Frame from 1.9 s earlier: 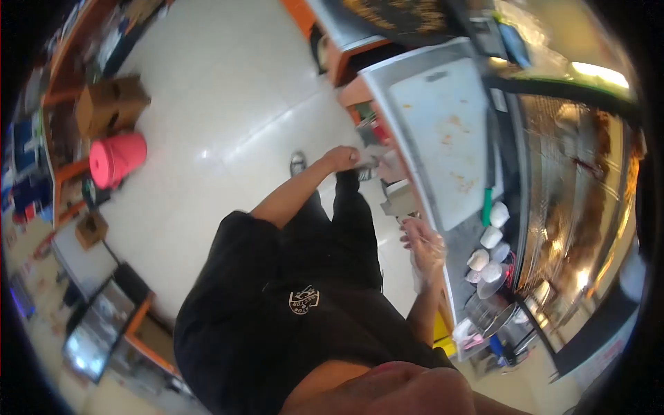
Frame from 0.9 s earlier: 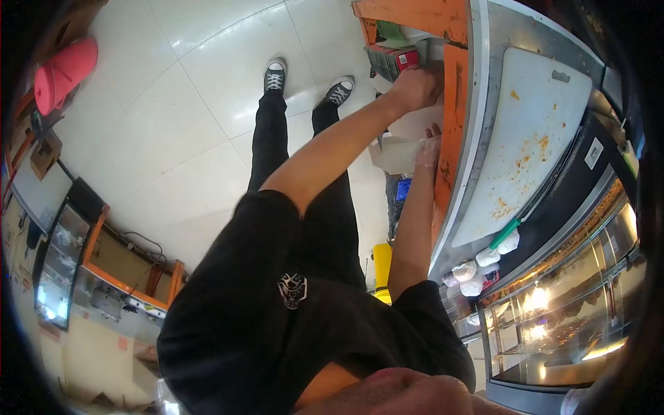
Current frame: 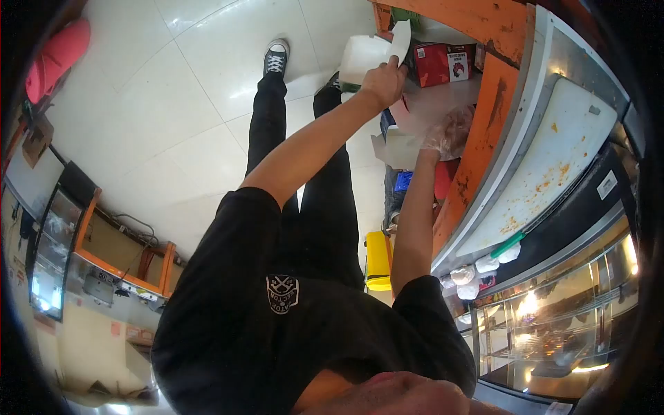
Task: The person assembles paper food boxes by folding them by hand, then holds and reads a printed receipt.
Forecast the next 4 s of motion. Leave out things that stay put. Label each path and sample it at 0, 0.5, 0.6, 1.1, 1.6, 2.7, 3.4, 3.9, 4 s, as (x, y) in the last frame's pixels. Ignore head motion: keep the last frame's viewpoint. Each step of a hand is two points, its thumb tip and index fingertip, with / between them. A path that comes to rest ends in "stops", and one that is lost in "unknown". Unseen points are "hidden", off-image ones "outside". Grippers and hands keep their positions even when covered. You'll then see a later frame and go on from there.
large red and green paper box: (371, 57) (380, 63) (385, 60) (372, 50) (383, 54) (554, 232) stops
left hand: (397, 83)/(402, 71) (406, 96)/(409, 86) (411, 96)/(416, 82) (404, 70)/(406, 53) (374, 89)/(378, 71) (440, 110)/(434, 91) (432, 75)/(415, 72) (436, 73)/(420, 68) (436, 72)/(419, 66)
right hand: (445, 110)/(458, 104) (458, 119)/(463, 112) (453, 140)/(458, 128) (428, 63)/(443, 76) (369, 118)/(395, 87) (470, 331)/(494, 310) (434, 89)/(440, 85) (436, 84)/(436, 77) (438, 83)/(445, 78)

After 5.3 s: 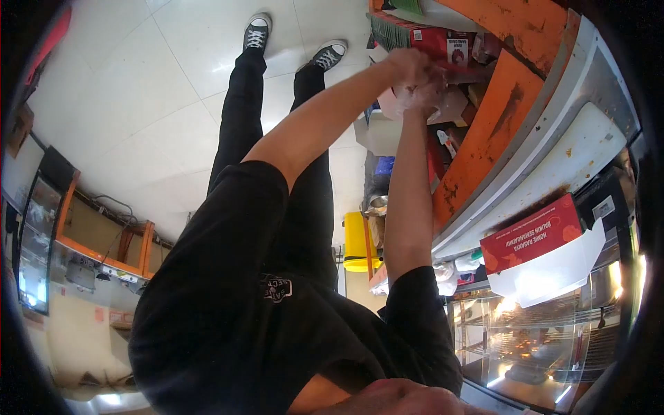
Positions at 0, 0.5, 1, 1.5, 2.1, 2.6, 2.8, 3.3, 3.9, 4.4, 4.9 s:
small red and green paper box: hidden hidden (281, 96) outside outside hidden hidden hidden hidden hidden hidden
left hand: (434, 80)/(426, 69) (449, 129)/(440, 120) (248, 197)/(262, 182) outside outside unknown
right hand: (408, 81)/(425, 75) (398, 76)/(409, 75) (373, 132)/(366, 127) outside (487, 414)/(514, 396) unknown

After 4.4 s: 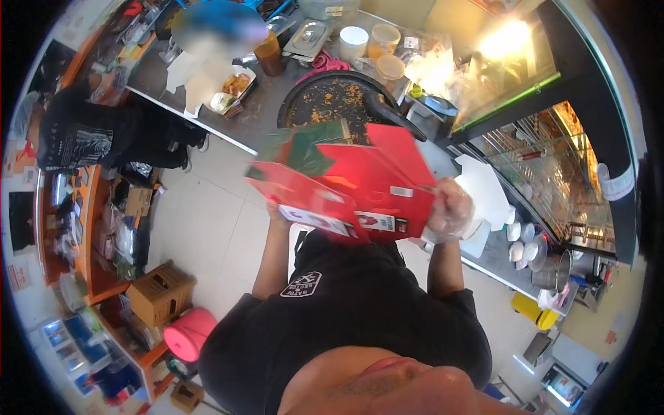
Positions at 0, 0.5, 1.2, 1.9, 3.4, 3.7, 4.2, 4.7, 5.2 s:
small red and green paper box: (301, 171) (320, 110) (328, 93) stops
small red and green paper box: (384, 187) (405, 124) (366, 135) (340, 180) hidden (340, 124) stops
small red and green paper box: hidden (455, 115) (403, 154) (410, 161) (422, 185) (449, 208) (401, 227) (385, 222) (414, 169)
small red and green paper box: hidden hidden hidden hidden hidden hidden (386, 208) (465, 212) (528, 242)
left hand: (263, 201)/(281, 172) (278, 105)/(293, 107) (351, 163)/(332, 136) (280, 181)/(307, 162) (359, 185)/(378, 165) (389, 201)/(397, 181) (398, 236)/(399, 206) (368, 229)/(383, 209) (386, 199)/(393, 196)
right hand: (432, 191)/(435, 188) (467, 120)/(462, 126) (437, 146)/(434, 138) (403, 164)/(400, 161) (468, 222)/(455, 205) (499, 236)/(487, 232) (482, 251)/(471, 247) (527, 251)/(522, 244) (551, 270)/(550, 264)

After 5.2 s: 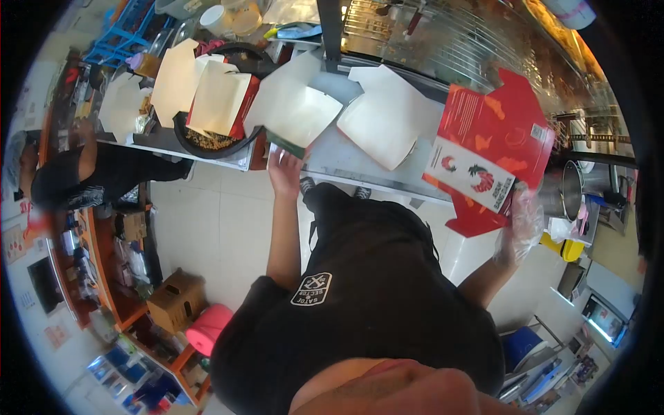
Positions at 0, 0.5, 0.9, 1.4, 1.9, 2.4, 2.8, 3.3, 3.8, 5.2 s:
large red and green paper box: (386, 118) (385, 120) (379, 102) (309, 162) (308, 254) (264, 318) (263, 328) (275, 324) (285, 325) (298, 245)
spare red paper box: hidden hidden hidden hidden hidden hidden (329, 227) (352, 179) (371, 179) hidden
small red and green paper box: (296, 109) (284, 125) stops
small red and green paper box: (488, 154) (491, 175) (462, 168) (372, 118) stops
beige wrapped rice ball: (495, 171) (495, 171) (495, 171) (495, 171) (495, 171) (495, 171) (495, 171) (495, 171) (495, 171) (445, 139)
left hand: (271, 151)/(286, 145) (373, 158)/(375, 149) (382, 161)/(377, 156) (347, 186)/(344, 180) (315, 247)/(344, 229) (274, 322)/(283, 308) (245, 333)/(250, 322) (267, 330)/(266, 330) (274, 328)/(272, 327) (277, 232)/(284, 234)
right hand: (524, 190)/(522, 180) (515, 194)/(508, 188) (493, 184)/(483, 180) (394, 195)/(418, 134) (328, 278)/(339, 209) (283, 324)/(273, 295) (340, 236)/(340, 228) (334, 205)/(342, 209) (333, 196)/(329, 191) (442, 150)/(446, 126)

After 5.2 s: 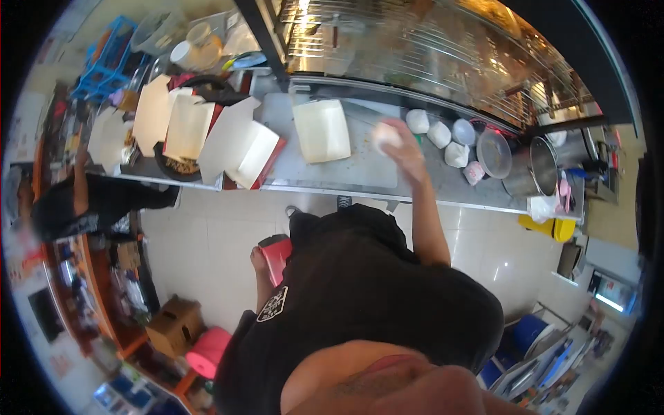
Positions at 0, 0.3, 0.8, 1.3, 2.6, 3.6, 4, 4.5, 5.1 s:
large red and green paper box: (276, 256) (280, 257) (268, 216) (272, 209) (279, 225) (212, 213) (205, 202) (187, 202) (223, 211)
beige wrapped rice ball: (387, 136) (319, 147) (330, 145) stops
pink-printed wrapped rice ball: (473, 172) (473, 172) (472, 175) (445, 161) (261, 155) stops
white wrapped rice ball: (456, 155) (456, 155) (456, 155) hidden (453, 154) (173, 123) (197, 133) stops
left hand: (255, 246)/(262, 248) (259, 247)/(266, 245) (245, 198)/(229, 183) (251, 191)/(235, 176) (262, 196)/(268, 190) (189, 186)/(190, 175) (189, 167)/(195, 157) (179, 172)/(189, 166) (220, 176)/(227, 178)
right hand: (383, 146)/(384, 123) (319, 155)/(314, 149) (467, 171)/(485, 165) (438, 160)/(450, 148) (441, 152)/(464, 153) (167, 132)/(172, 119) (189, 143)/(187, 139) (212, 92)/(219, 85) (463, 149)/(466, 143)

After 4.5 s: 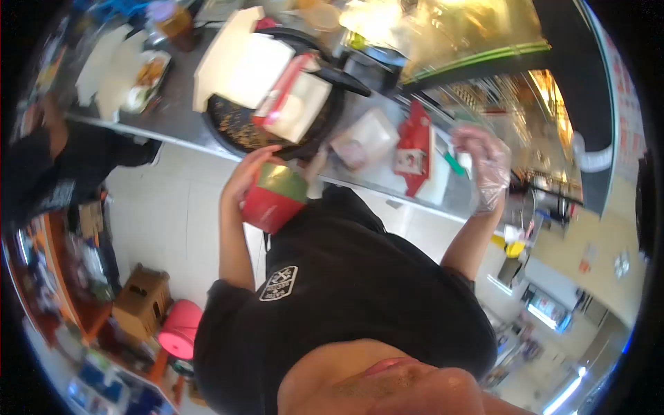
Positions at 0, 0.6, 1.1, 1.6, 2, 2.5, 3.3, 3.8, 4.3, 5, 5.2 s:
large red and green paper box: (276, 195) (334, 216) (340, 231) (281, 225) (219, 223) (147, 214) (388, 166) (411, 147) (381, 142) (154, 142) (130, 171)
white wrapped rice ball: (473, 170) (473, 170) (469, 177) (495, 173) (232, 73) (238, 85) (248, 102) (248, 102) hidden hidden hidden
white wrapped rice ball: (464, 157) (464, 157) (464, 157) (464, 157) (464, 157) (464, 157) (464, 157) (466, 157) (478, 169) (180, 181) (151, 188)
left hand: (270, 154)/(280, 148) (338, 176)/(339, 178) (334, 195)/(337, 197) (264, 188)/(272, 197) (193, 200)/(203, 210) (150, 245)/(152, 245) (283, 242)/(292, 166) (386, 182)/(350, 132) (359, 184)/(321, 143) (162, 214)/(143, 200) (142, 216)/(133, 212)
right hand: (465, 142)/(461, 132) (490, 190)/(492, 186) (464, 174)/(476, 170) (509, 174)/(501, 154) (230, 82)/(228, 66) (209, 146)/(209, 107) (442, 176)/(452, 155) (479, 155)/(480, 152) (483, 165)/(482, 160) (145, 214)/(133, 193) (132, 222)/(119, 199)

